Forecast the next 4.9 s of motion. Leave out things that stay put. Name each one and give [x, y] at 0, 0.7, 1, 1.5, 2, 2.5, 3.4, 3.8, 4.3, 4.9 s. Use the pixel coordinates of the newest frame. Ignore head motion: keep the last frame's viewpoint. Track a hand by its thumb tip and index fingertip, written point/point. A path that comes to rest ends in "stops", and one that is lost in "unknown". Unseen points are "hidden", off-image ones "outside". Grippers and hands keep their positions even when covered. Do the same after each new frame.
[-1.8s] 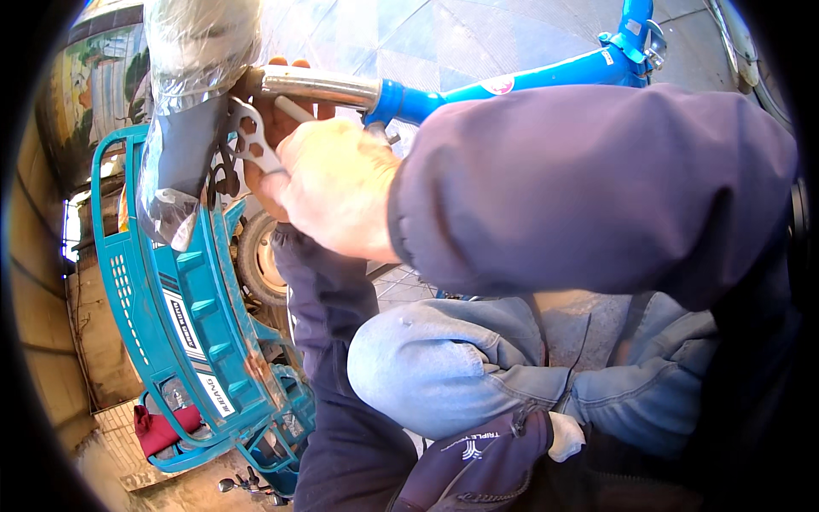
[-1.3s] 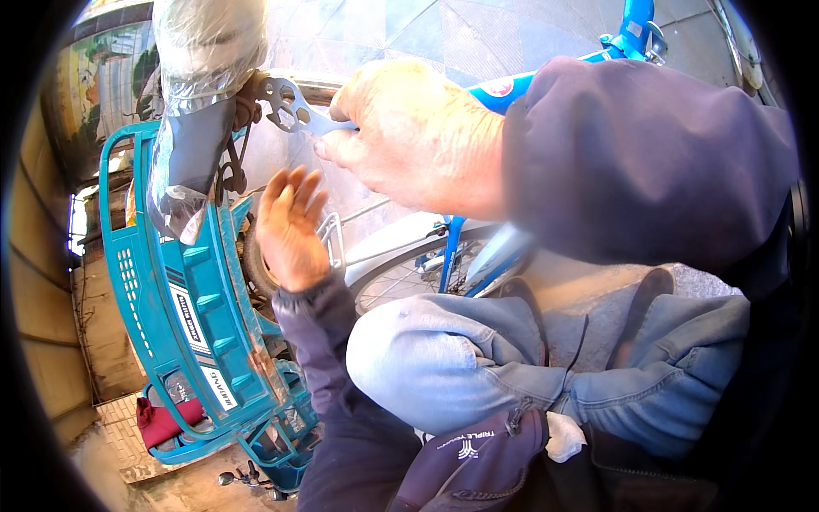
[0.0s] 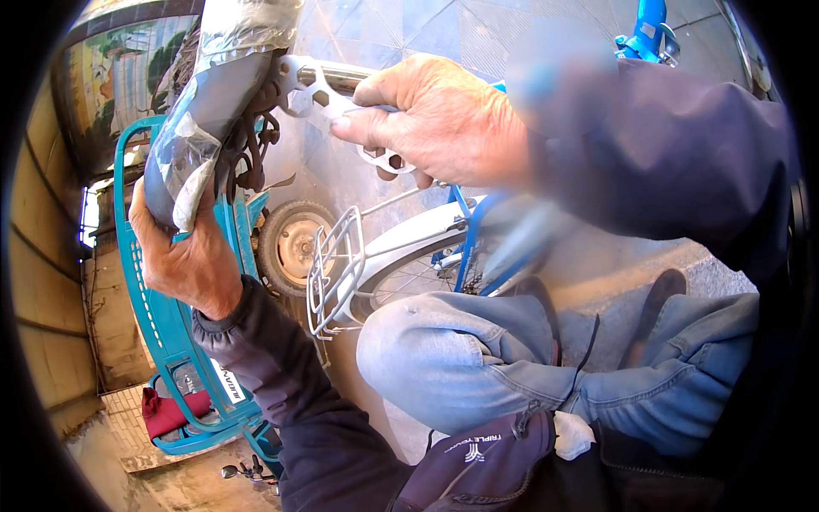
flat silver multi-hole wrench: [343, 111] [311, 142] [315, 139] [332, 124] [330, 116] [347, 70] [342, 93] [328, 132] [302, 152] [310, 141]
left hand: [194, 170]/[147, 170] [209, 160]/[157, 163] [211, 162]/[155, 165] stops
right hand: [337, 131]/[361, 142] [300, 169]/[326, 186] [304, 160]/[335, 179] [313, 142]/[349, 160] [340, 171]/[371, 132] [389, 95]/[371, 48] [366, 141]/[393, 116] [329, 193]/[370, 180] [294, 209]/[323, 202] [308, 186]/[337, 191]

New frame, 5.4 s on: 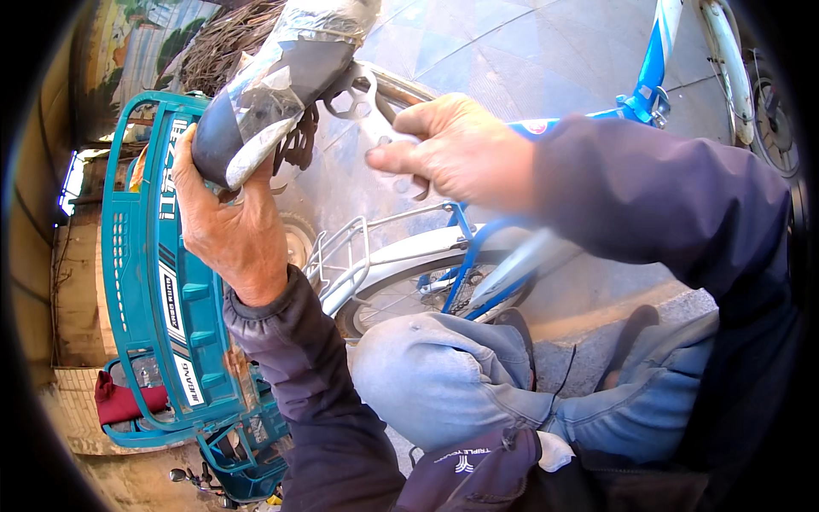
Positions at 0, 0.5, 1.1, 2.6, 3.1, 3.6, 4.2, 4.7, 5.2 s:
flat silver multi-hole wrench: [377, 127] [383, 122] [403, 70] [382, 138] [357, 144] [369, 130] [404, 64] [404, 75] [411, 97]
right hand: [367, 161]/[378, 159] [384, 149]/[412, 158] [420, 65]/[444, 64] [396, 169]/[412, 188] [356, 180]/[375, 195] [371, 163]/[385, 170] [426, 61]/[446, 64] [427, 66]/[438, 72] [438, 97]/[446, 117]

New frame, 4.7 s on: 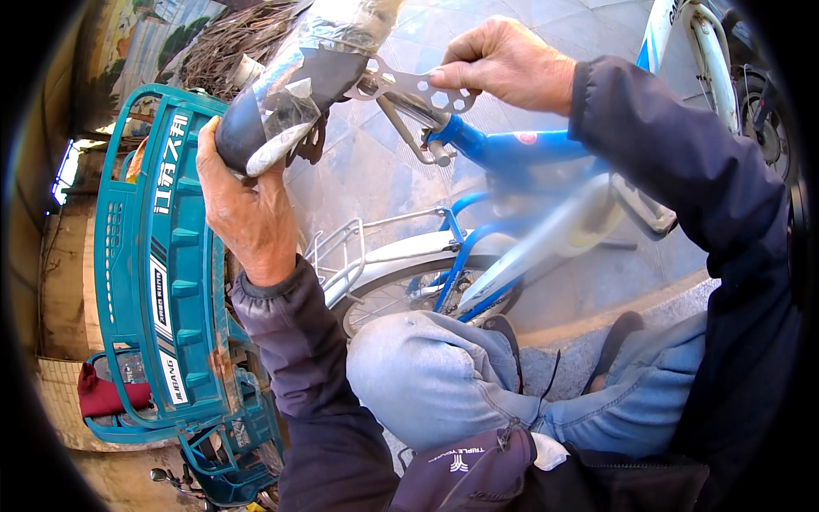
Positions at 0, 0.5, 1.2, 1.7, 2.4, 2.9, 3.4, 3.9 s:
flat silver multi-hole wrench: [409, 83] [415, 103] [373, 135] [413, 71] outside hidden hidden hidden
left hand: [275, 139]/[218, 116] [273, 136]/[218, 116] [277, 140]/[220, 119] [276, 142]/[222, 116] [229, 184]/[211, 148] [242, 168]/[283, 119] [219, 154]/[248, 115] [194, 144]/[226, 111]
right hand: [432, 76]/[440, 82] [440, 105]/[446, 123] [389, 164]/[399, 177] [437, 67]/[447, 76] outside outside outside outside

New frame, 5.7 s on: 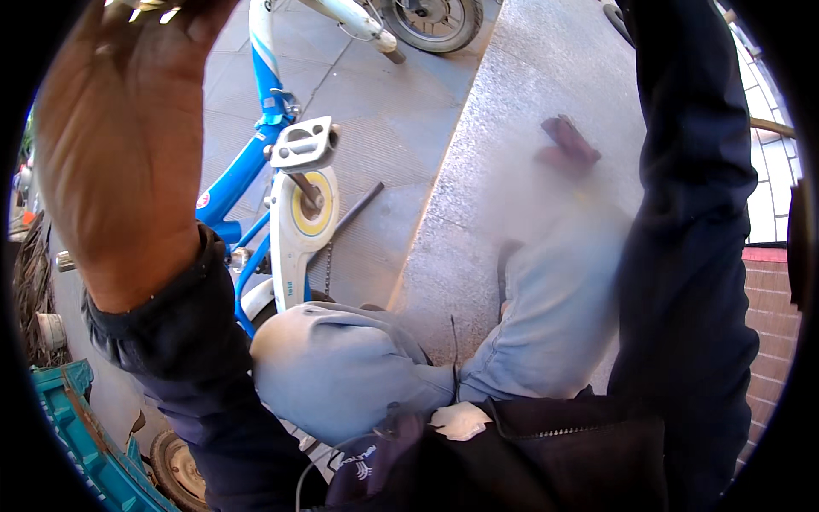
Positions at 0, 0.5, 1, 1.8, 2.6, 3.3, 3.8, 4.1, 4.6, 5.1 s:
flat silver multi-hole wrench: hidden hidden hidden hidden [543, 154] [518, 142] [531, 129] [514, 151] [528, 149] [521, 148]
taped black bicycle saddle with springs: [151, 6] [538, 122] [561, 155] [550, 177] [502, 196] [471, 175] stops
left hand: [102, 27]/outside [539, 153]/[510, 171] [572, 168]/[573, 183] [562, 184]/[531, 177] [479, 164]/[448, 145] [458, 140]/[442, 118] [461, 141]/[445, 117] [461, 141]/[442, 117] [442, 146]/[431, 152] [451, 152]/[444, 168]

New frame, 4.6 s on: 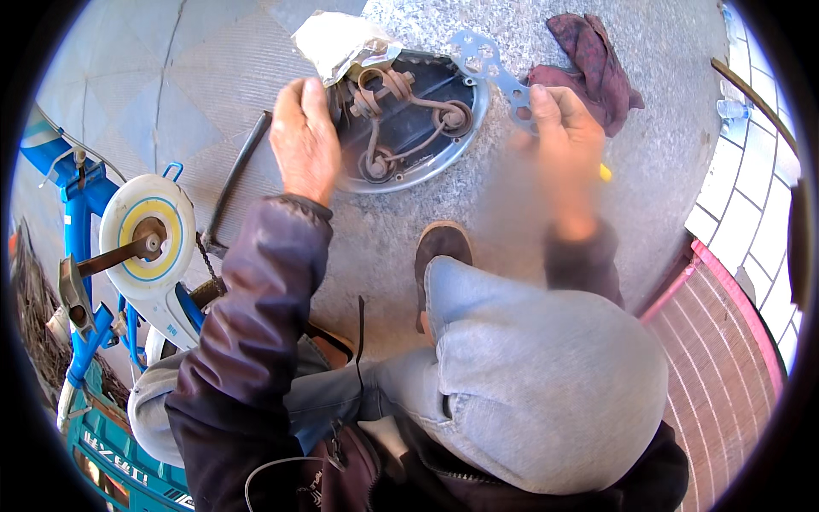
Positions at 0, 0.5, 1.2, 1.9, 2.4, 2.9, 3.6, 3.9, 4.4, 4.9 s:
flat silver multi-hole wrench: [504, 82] [485, 83] [502, 126] [556, 145] [480, 166] [447, 163] [427, 178] [443, 174] [514, 142] [580, 169]
taped black bicycle saddle with springs: [394, 108] [391, 106] [391, 104] [367, 72] [393, 67] [396, 63] [387, 68] [391, 66] [414, 77] [404, 77]
left hand: [313, 82]/[307, 83] [334, 88]/[335, 107] [338, 94]/[333, 115] [292, 71]/[321, 77] [304, 72]/[339, 90] [302, 74]/[329, 98] [300, 79]/[324, 107] [303, 80]/[325, 105] [319, 75]/[346, 98] [330, 81]/[357, 76]
right hand: [537, 89]/[525, 102] [518, 83]/[504, 96] [530, 139]/[519, 148] [574, 170]/[556, 163] [514, 186]/[497, 159] [482, 175]/[461, 149] [437, 193]/[419, 170] [459, 180]/[431, 180] [550, 138]/[508, 132] [610, 174]/[561, 162]

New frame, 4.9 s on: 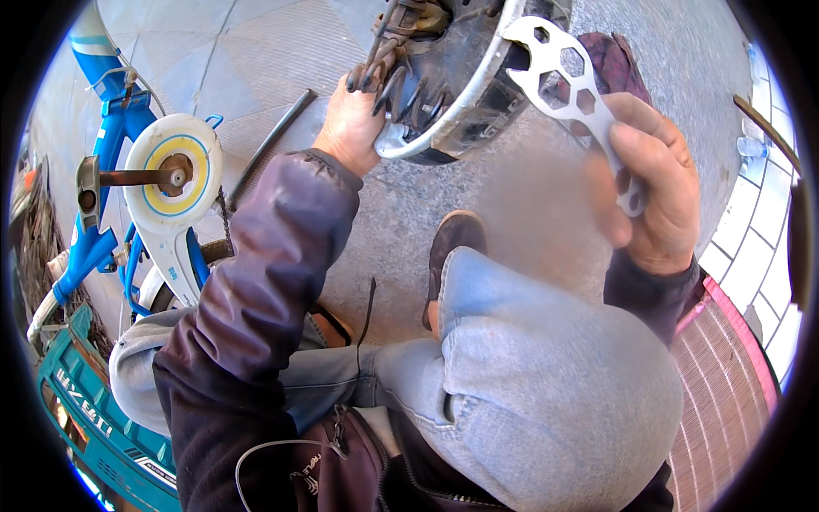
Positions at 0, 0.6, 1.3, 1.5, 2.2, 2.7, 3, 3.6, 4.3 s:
flat silver multi-hole wrench: [596, 123] [589, 124] [489, 149] [483, 143] [474, 108] [467, 124] [523, 146] [534, 111] [509, 110]
taped black bicycle saddle with springs: [448, 64] [456, 62] [450, 47] [451, 49] [438, 48] [442, 57] [434, 60] [429, 49] [427, 47]
left hand: [384, 51]/[407, 55] [382, 47]/[408, 50] [361, 45]/[392, 65] [356, 44]/[394, 70] [346, 44]/[384, 60] [358, 46]/[380, 50] [354, 43]/[380, 51] [344, 47]/[381, 61] [348, 44]/[377, 55]
right hand: [623, 126]/[580, 118] [617, 132]/[569, 121] [517, 160]/[479, 146] [510, 157]/[470, 141] [521, 152]/[477, 97] [507, 128]/[465, 131] [521, 157]/[511, 130] [563, 111]/[552, 58] [566, 113]/[536, 82]

